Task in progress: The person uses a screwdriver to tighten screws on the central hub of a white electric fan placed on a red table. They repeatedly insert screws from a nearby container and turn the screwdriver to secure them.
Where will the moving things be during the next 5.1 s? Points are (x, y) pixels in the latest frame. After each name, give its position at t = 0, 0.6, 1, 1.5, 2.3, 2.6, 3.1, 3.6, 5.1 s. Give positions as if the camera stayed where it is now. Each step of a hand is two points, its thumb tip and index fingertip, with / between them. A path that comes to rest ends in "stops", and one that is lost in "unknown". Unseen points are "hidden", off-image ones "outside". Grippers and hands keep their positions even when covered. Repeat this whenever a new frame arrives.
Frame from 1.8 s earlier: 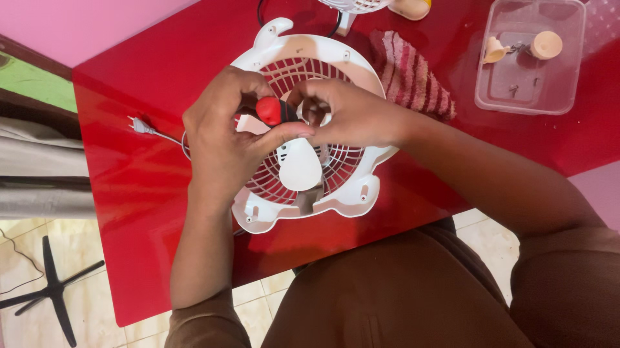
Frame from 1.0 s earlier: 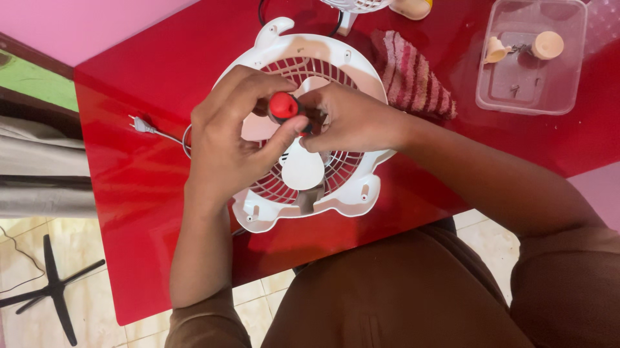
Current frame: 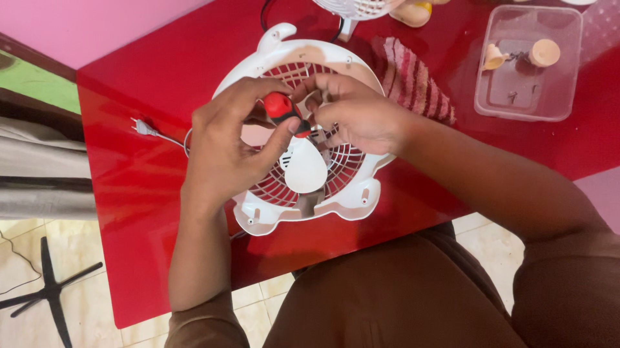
left hand: (297, 119)/(286, 85) (301, 126)/(287, 92) (297, 131)/(282, 98) (304, 135)/(279, 106) (302, 123)/(296, 92) (281, 122)/(290, 90) (292, 123)/(290, 91) (311, 131)/(288, 95) (311, 132)/(283, 92)
right hand: (321, 125)/(298, 101) (322, 117)/(299, 98) (327, 101)/(308, 95) (325, 99)/(303, 106) (322, 92)/(292, 94) (325, 92)/(299, 102) (328, 87)/(297, 89) (330, 87)/(305, 95) (329, 152)/(331, 144)

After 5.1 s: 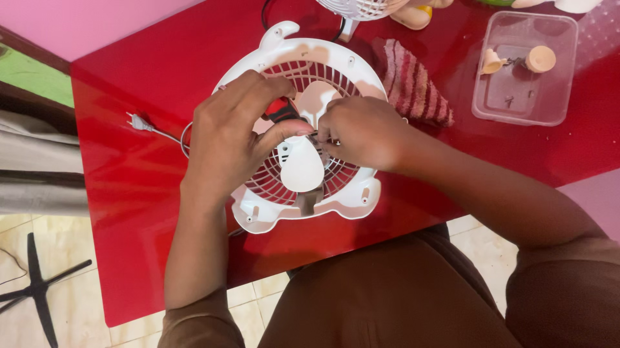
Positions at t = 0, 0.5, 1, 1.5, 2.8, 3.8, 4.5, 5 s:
red and black screwdriver: (284, 113) (285, 114) (279, 110) (273, 112) (232, 121) (243, 124) (247, 115) (256, 120)
white open fan housing with blades: (300, 134) (300, 134) (300, 134) (300, 134) (300, 134) (300, 134) (281, 130) (281, 137)
small dark screw: hidden hidden hidden hidden (316, 109) (280, 120) hidden hidden
left hand: (314, 131)/(287, 90) (316, 134)/(287, 93) (309, 131)/(280, 90) (302, 130)/(268, 93) (258, 128)/(235, 95) (249, 140)/(231, 117) (251, 121)/(229, 99) (254, 99)/(237, 86)
right hand: (328, 152)/(330, 145) (323, 145)/(325, 139) (329, 143)/(325, 133) (325, 148)/(326, 140) (310, 121)/(311, 123) (261, 157)/(259, 124) (284, 138)/(271, 127) (284, 146)/(276, 130)

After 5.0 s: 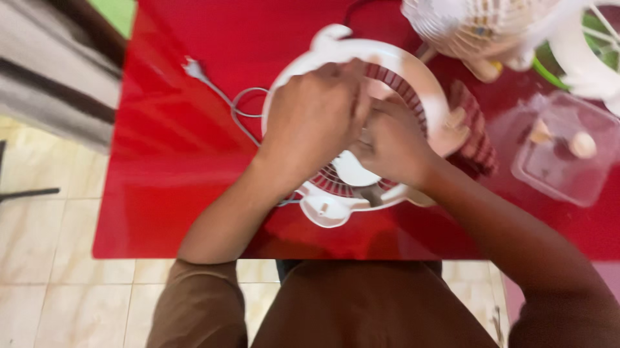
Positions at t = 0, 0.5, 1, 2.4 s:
left hand: (366, 86)/(355, 69) (368, 119)/(373, 92) (384, 112)/(372, 75) (355, 115)/(370, 85)
right hand: (350, 140)/(349, 122) (348, 140)/(353, 123) (356, 134)/(362, 113) (339, 137)/(339, 122)

